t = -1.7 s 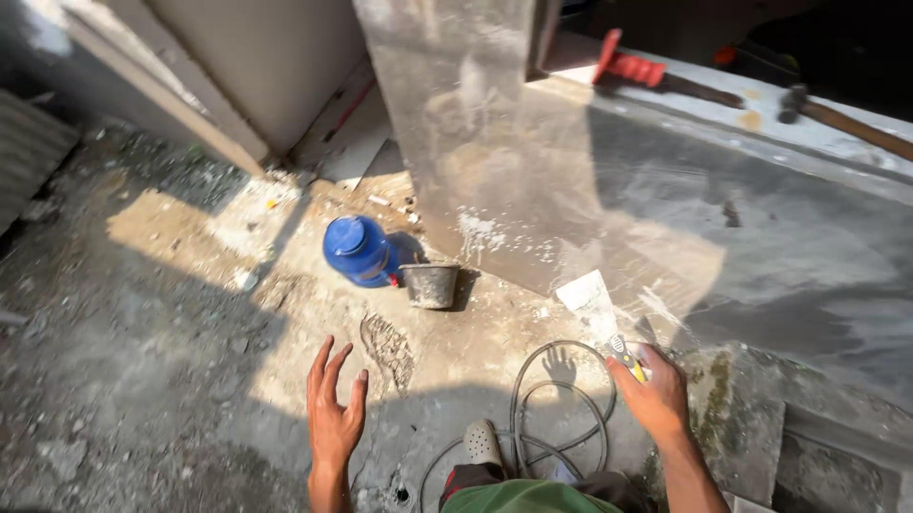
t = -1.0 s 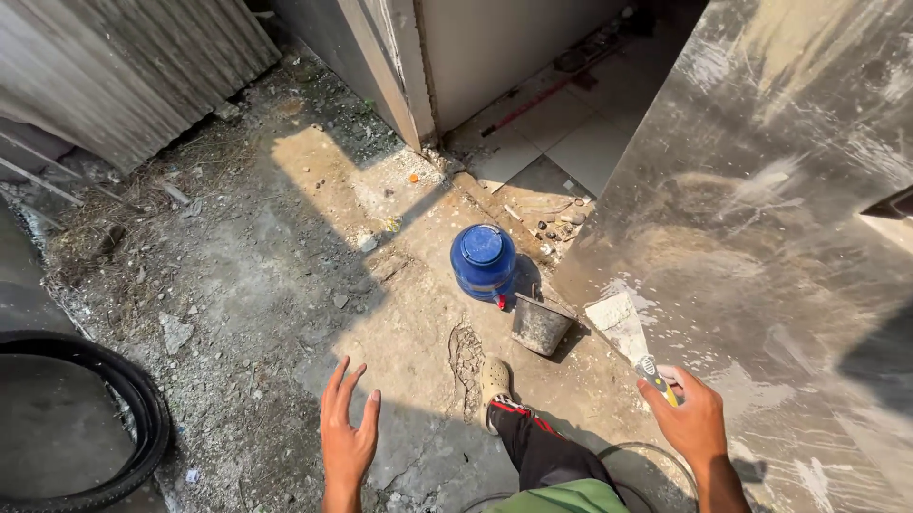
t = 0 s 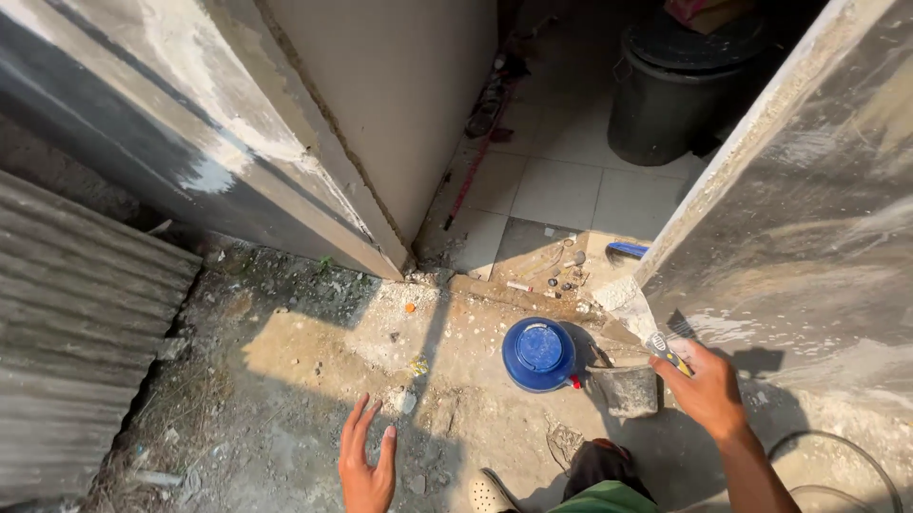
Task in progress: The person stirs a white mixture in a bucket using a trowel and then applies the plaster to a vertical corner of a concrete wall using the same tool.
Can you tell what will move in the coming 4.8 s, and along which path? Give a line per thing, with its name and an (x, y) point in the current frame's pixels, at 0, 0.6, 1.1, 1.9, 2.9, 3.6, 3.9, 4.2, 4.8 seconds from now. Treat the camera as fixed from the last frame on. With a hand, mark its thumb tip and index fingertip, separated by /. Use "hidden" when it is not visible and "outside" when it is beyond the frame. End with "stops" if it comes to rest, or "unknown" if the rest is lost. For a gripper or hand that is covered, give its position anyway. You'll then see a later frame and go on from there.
putty knife with yellow and black handle: (643, 326) (794, 338) outside (834, 164) (807, 92) (834, 111) (786, 118) (772, 87) (775, 97)
left hand: (390, 434)/(379, 409) (546, 297)/(546, 277) (644, 234)/(649, 216) (757, 62)/(779, 52) (775, 59)/(798, 49) (789, 39)/(812, 22) (774, 42)/(805, 19) (762, 52)/(789, 35) (755, 52)/(783, 33)
right hand: (655, 361)/(664, 347) (789, 373)/(800, 378) outside (785, 182)/(805, 189) (781, 114)/(806, 111) (794, 139)/(827, 150) (747, 137)/(765, 154) (736, 108)/(738, 130) (747, 115)/(764, 132)

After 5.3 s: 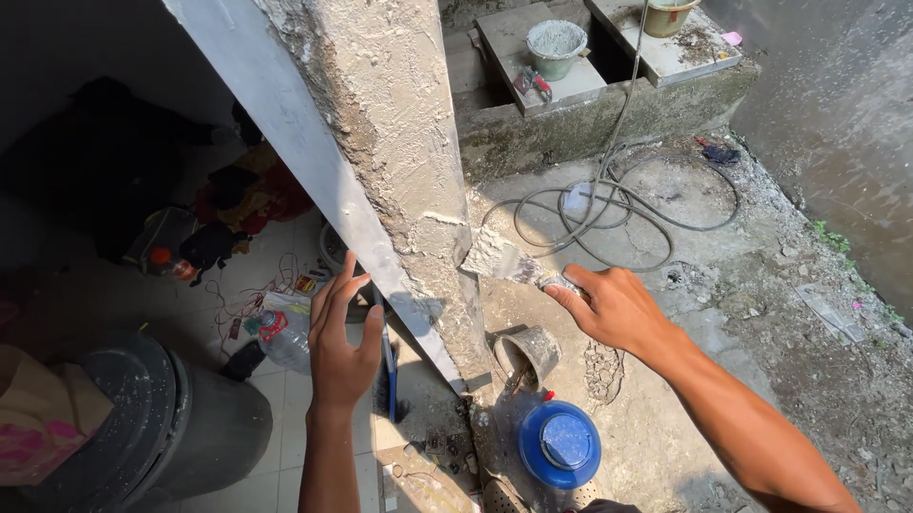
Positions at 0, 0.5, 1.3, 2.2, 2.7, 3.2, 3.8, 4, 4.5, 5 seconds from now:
putty knife with yellow and black handle: (525, 268) (466, 265) (516, 267) (529, 258) (514, 283) (557, 286) (527, 261) (548, 268) (518, 254) (529, 295)
left hand: (376, 309)/(367, 282) (382, 306)/(378, 277) (418, 323)/(419, 298) (418, 327)/(420, 299) (417, 325)/(423, 290) (414, 324)/(422, 289) (409, 324)/(417, 291) stops
right hand: (549, 293)/(566, 289) (482, 300)/(501, 304) (536, 297)/(560, 295) (554, 280)/(575, 272) (539, 311)/(562, 313) (577, 307)/(597, 310) (551, 278)/(566, 267) (568, 286)/(584, 277) (540, 281)/(565, 284) (543, 316)/(560, 328)

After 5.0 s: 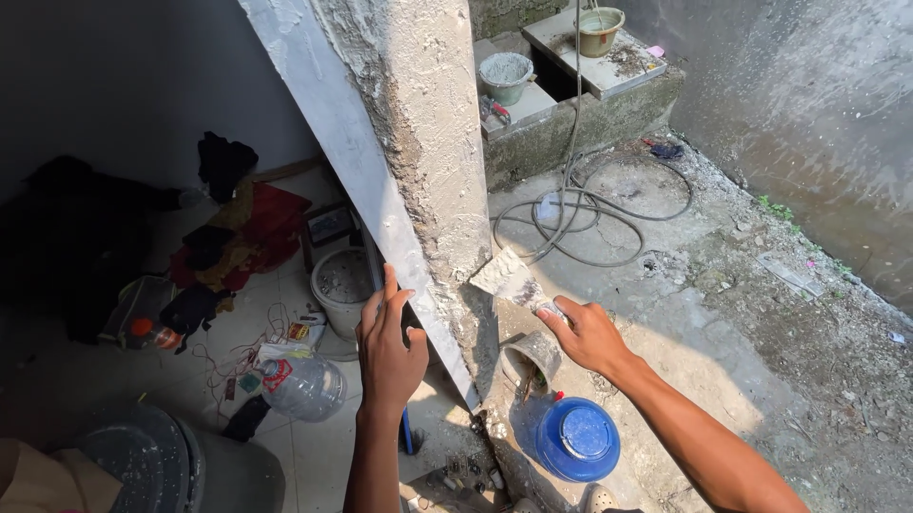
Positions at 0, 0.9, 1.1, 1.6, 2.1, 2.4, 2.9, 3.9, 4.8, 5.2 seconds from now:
putty knife with yellow and black handle: (524, 291) (516, 261) (537, 264) (520, 254) (543, 271) (509, 273) (519, 297) (570, 271) (485, 273) (496, 299)
left hand: (409, 331)/(411, 296) (408, 340)/(409, 306) (408, 339)/(408, 303) (411, 340)/(411, 302) (413, 340)/(410, 304) (412, 344)/(408, 308) (413, 344)/(410, 306) (415, 346)/(418, 311) (400, 344)/(402, 309) (393, 351)/(391, 311)
right hand: (540, 309)/(557, 319) (538, 274)/(560, 258) (564, 276)/(584, 264) (541, 270)/(564, 254) (566, 285)/(585, 276) (526, 291)/(549, 295) (534, 314)/(543, 324) (585, 284)/(606, 281) (502, 299)/(499, 316) (511, 314)/(520, 324)

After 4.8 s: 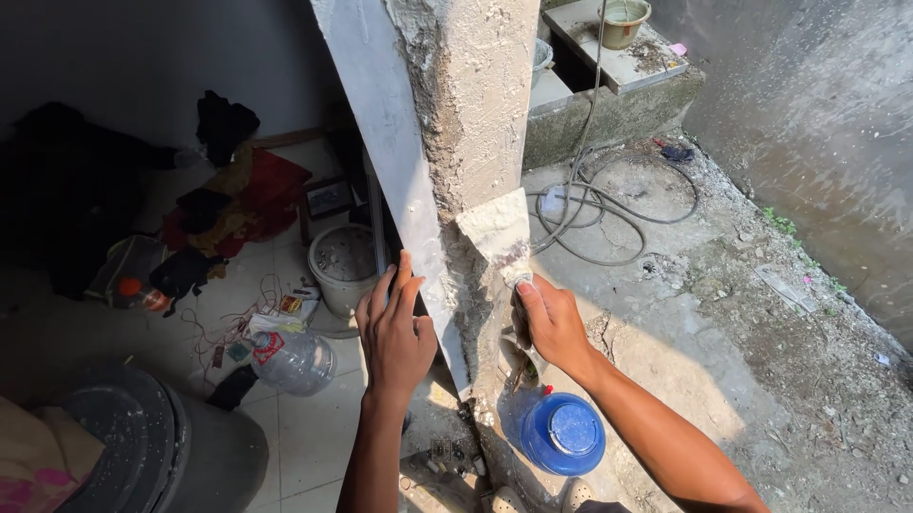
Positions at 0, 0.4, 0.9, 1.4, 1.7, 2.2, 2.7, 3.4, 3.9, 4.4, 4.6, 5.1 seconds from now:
putty knife with yellow and black handle: (509, 256) (512, 283) (502, 257) (489, 268) (516, 282) (520, 273) (510, 272) (524, 324) (504, 313) (501, 280) (504, 279) (501, 293)
left hand: (413, 316)/(420, 281) (404, 321)/(408, 281) (397, 330)/(403, 295) (400, 326)/(406, 292) (400, 325)/(407, 288) (407, 324)/(415, 288) (407, 316)/(410, 278) (408, 317)/(410, 276) (403, 311)/(407, 275) (404, 314)/(406, 278) (401, 312)/(402, 276) (407, 307)/(404, 269)
right hand: (524, 286)/(516, 302) (525, 300)/(531, 311) (526, 275)/(550, 271) (517, 289)/(542, 286) (539, 301)/(563, 300) (543, 285)/(568, 277) (526, 285)/(552, 275) (550, 335)/(559, 326) (526, 334)/(538, 318) (518, 292)/(531, 278) (522, 290)/(532, 275) (526, 313)/(541, 305)

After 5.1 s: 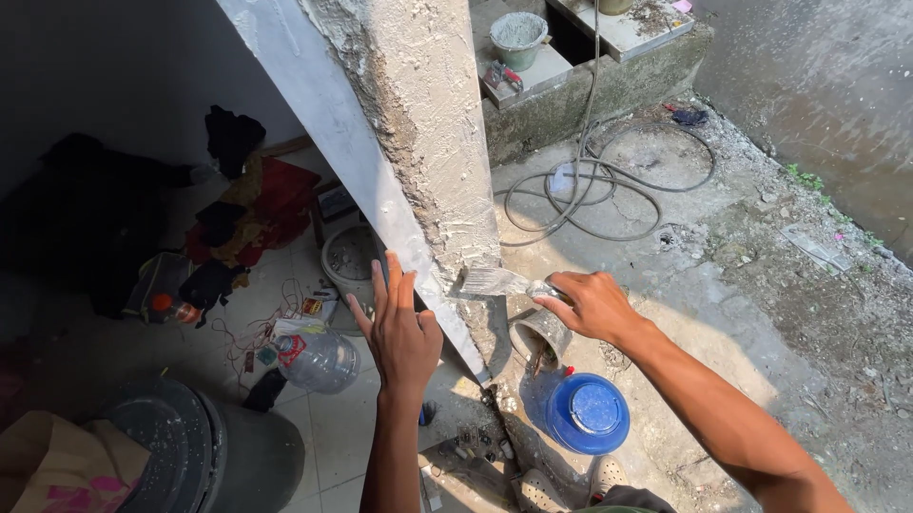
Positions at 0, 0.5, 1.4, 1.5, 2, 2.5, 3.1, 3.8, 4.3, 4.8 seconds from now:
putty knife with yellow and black handle: (512, 285) (545, 276) (523, 279) (507, 269) (510, 274) (546, 274) (525, 271) (543, 281) (513, 287) (521, 275)
left hand: (420, 314)/(412, 276) (416, 316)/(408, 276) (416, 320)/(407, 283) (416, 320)/(407, 284) (412, 321)/(406, 284) (412, 322)/(410, 285) (417, 326)/(416, 288) (419, 326)/(415, 287) (429, 328)/(429, 292) (428, 325)/(422, 288)
right hand: (541, 302)/(555, 291) (563, 288)/(573, 277) (545, 292)/(555, 281) (532, 287)/(543, 278) (532, 296)/(547, 291) (563, 289)/(582, 285) (547, 282)/(561, 274) (563, 296)/(580, 293) (538, 302)/(553, 292) (548, 293)/(559, 285)

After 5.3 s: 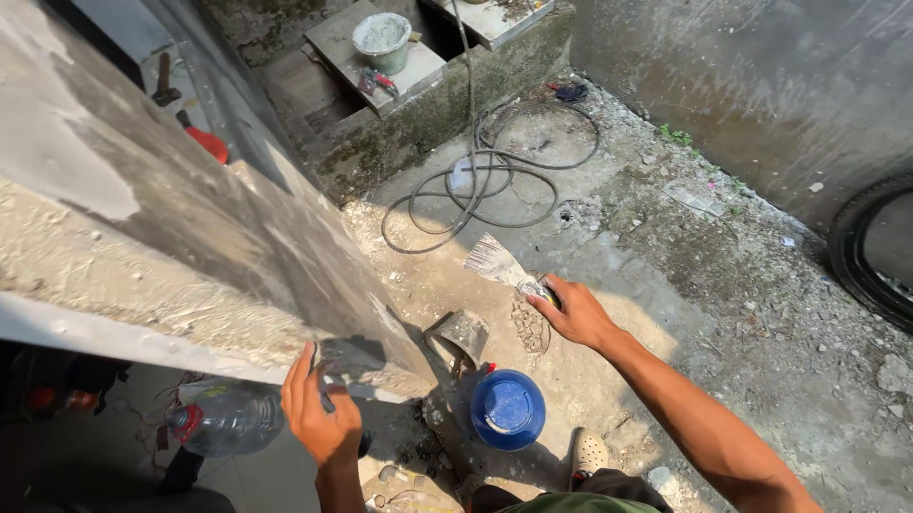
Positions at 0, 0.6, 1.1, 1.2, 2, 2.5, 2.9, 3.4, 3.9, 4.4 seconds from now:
putty knife with yellow and black handle: (511, 272) (642, 203) (582, 126) (566, 114) (468, 86) (433, 98) (413, 110) (394, 124) (383, 143) (393, 153)
left hand: (332, 389)/(325, 363) (410, 286)/(408, 270) (392, 218)/(389, 206) (394, 203)/(391, 190) (369, 164)/(364, 157) (339, 166)/(337, 163) (335, 151)/(334, 149) (357, 162)/(352, 159) (367, 158)/(356, 160) (365, 163)/(362, 167)
right hand: (530, 303)/(543, 297) (646, 229)/(655, 225) (583, 143)/(594, 141) (568, 131)/(578, 129) (474, 96)/(481, 95) (436, 102)/(443, 103) (416, 109)/(423, 113) (401, 123)/(405, 124) (393, 144)/(390, 143) (400, 152)/(398, 154)

